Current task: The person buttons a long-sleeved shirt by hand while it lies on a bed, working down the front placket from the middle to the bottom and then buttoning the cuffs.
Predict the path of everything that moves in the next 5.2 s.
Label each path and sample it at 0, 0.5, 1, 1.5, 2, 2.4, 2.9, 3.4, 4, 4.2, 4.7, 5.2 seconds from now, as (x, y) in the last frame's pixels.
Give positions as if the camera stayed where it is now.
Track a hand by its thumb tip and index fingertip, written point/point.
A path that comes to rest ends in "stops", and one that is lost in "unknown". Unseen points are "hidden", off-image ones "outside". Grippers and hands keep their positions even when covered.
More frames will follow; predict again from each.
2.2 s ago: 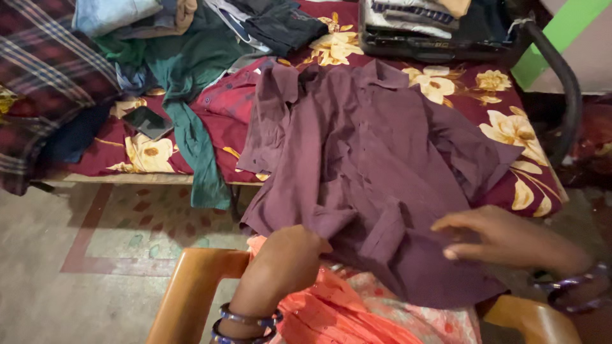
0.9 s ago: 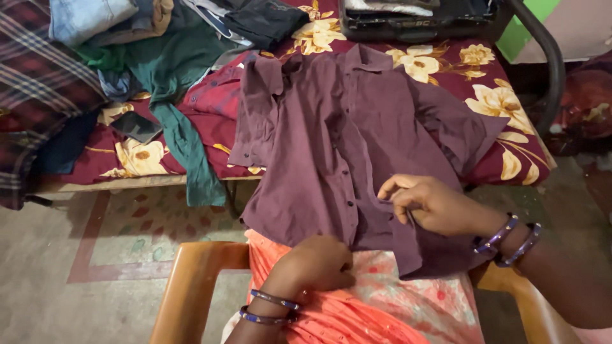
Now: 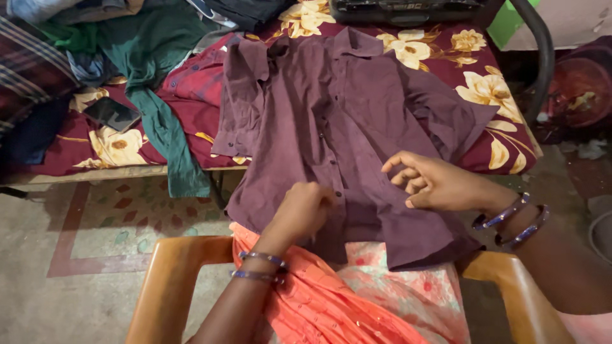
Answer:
maroon long-sleeved button-up shirt: (342, 141) (344, 143) (346, 146) (339, 143) (340, 148) (344, 148) (345, 149) (350, 162) (348, 164) (345, 161) stops
left hand: (324, 204)/(333, 202) (335, 202)/(337, 200) (346, 195)/(341, 195) (343, 189)/(348, 190) (333, 189)/(341, 183) (333, 188)/(340, 180) (334, 189)/(343, 189) (354, 220)/(364, 220) (338, 229)/(347, 232) (350, 233)/(355, 232) (340, 231)/(349, 229) (341, 230)/(347, 231)
right hand: (410, 206)/(384, 173) (399, 185)/(383, 176) (369, 194)/(361, 190) (354, 196)/(348, 188) (361, 193)/(354, 187) (370, 194)/(362, 192) (355, 195)/(348, 192) (375, 232)/(365, 224) (357, 235)/(349, 226) (348, 234)/(345, 225) (353, 228)/(350, 223) (349, 239)/(351, 224)

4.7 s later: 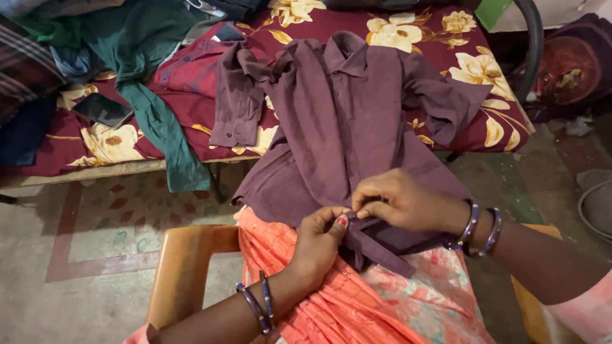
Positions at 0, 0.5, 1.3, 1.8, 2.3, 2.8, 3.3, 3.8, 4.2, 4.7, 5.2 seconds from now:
maroon long-sleeved button-up shirt: (350, 143) (348, 146) (351, 149) (350, 150) (355, 151) (351, 149) (356, 152) stops
left hand: (347, 218)/(354, 215) (347, 217)/(354, 218) (355, 230)/(350, 235) (342, 226)/(331, 214) (341, 218)/(340, 224) (334, 220)/(335, 218) (346, 190)/(348, 195) (346, 194)/(351, 201) (346, 190)/(347, 200) (347, 192)/(351, 197) (346, 192)/(352, 203)
right hand: (361, 212)/(358, 208) (358, 224)/(359, 209) (386, 193)/(375, 190) (368, 188)/(364, 182) (375, 221)/(370, 217) (373, 223)/(367, 213) (366, 196)/(363, 192) (368, 200)/(366, 195) (375, 201)/(366, 197) (379, 209)/(376, 204) (363, 203)/(363, 198)

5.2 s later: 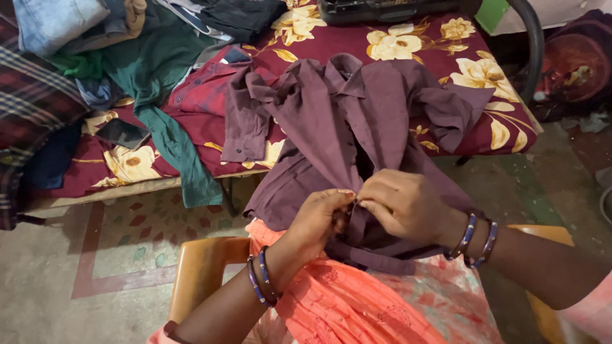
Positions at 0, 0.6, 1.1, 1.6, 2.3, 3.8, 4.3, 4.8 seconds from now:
left hand: (349, 194)/(354, 204) (355, 201)/(362, 205) (358, 206)/(360, 205) (359, 208)/(358, 204) (364, 212)/(354, 205) (353, 234)/(333, 240) (347, 232)/(338, 223) (347, 203)/(347, 206)
right hand: (363, 203)/(362, 198) (365, 201)/(364, 197) (367, 203)/(360, 198) (374, 207)/(369, 205) (366, 200)/(362, 206) (369, 229)/(364, 225) (370, 231)/(365, 224) (367, 205)/(358, 199)

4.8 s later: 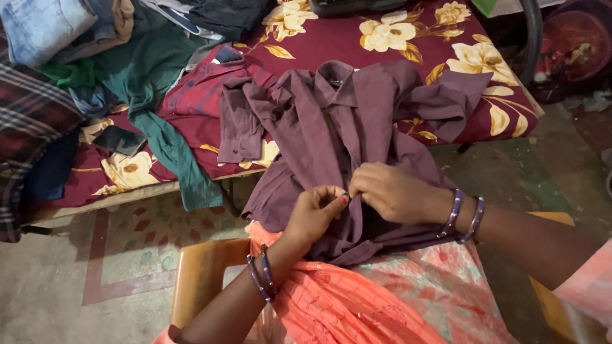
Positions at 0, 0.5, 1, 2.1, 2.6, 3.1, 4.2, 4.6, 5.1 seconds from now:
left hand: (345, 199)/(346, 202) (349, 198)/(349, 202) (352, 201)/(353, 205) (349, 204)/(349, 200) (353, 208)/(355, 208) (361, 245)/(360, 242) (331, 215)/(332, 209) (350, 206)/(337, 196) (348, 195)/(348, 189)
right hand: (364, 200)/(355, 195) (363, 200)/(357, 194) (365, 202)/(358, 195) (360, 197)/(364, 187) (361, 220)/(358, 199) (375, 184)/(361, 181) (372, 197)/(368, 194) (371, 194)/(363, 189) (367, 195)/(361, 189)

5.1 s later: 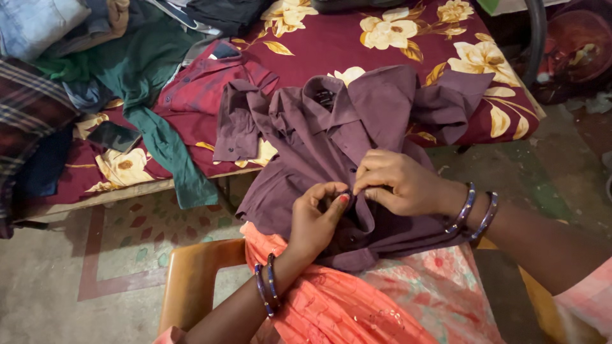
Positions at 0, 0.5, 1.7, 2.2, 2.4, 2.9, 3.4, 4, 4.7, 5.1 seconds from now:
left hand: (347, 196)/(346, 189) (350, 194)/(350, 191) (350, 200)/(353, 201) (352, 203)/(352, 203) (350, 203)/(350, 203) (348, 202)/(355, 200) (360, 210)/(356, 206) (357, 210)/(346, 220) (346, 201)/(341, 200) (351, 196)/(347, 195)
right hand: (366, 197)/(360, 191) (363, 195)/(357, 188) (363, 195)/(360, 187) (364, 197)/(358, 187) (364, 198)/(353, 185) (357, 198)/(354, 187) (363, 204)/(357, 195) (377, 189)/(373, 186) (370, 204)/(370, 199) (363, 194)/(357, 190)

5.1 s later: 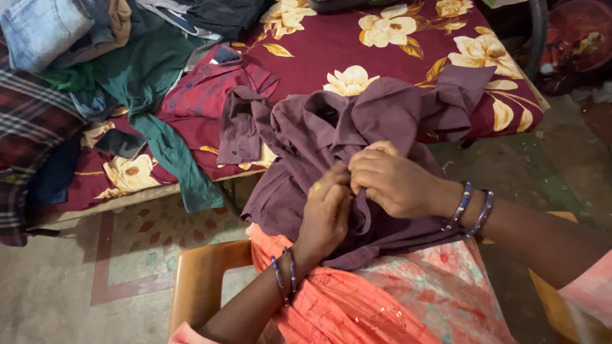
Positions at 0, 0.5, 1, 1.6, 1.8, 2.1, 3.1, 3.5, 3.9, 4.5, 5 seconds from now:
left hand: (353, 196)/(348, 195) (346, 192)/(343, 193) (343, 197)/(342, 198) (347, 197)/(345, 199) (349, 198)/(345, 201) (353, 201)/(352, 201) (355, 205)/(356, 201) (346, 200)/(354, 206) (360, 228)/(358, 226) (369, 235)/(360, 238) (339, 217)/(339, 212)
right hand: (364, 194)/(359, 190) (370, 201)/(365, 192) (365, 207)/(356, 202) (361, 202)/(359, 195) (362, 202)/(356, 193) (364, 203)/(355, 195) (368, 201)/(366, 201) (358, 206)/(352, 196) (385, 208)/(374, 187) (381, 190)/(369, 188) (373, 201)/(366, 200)

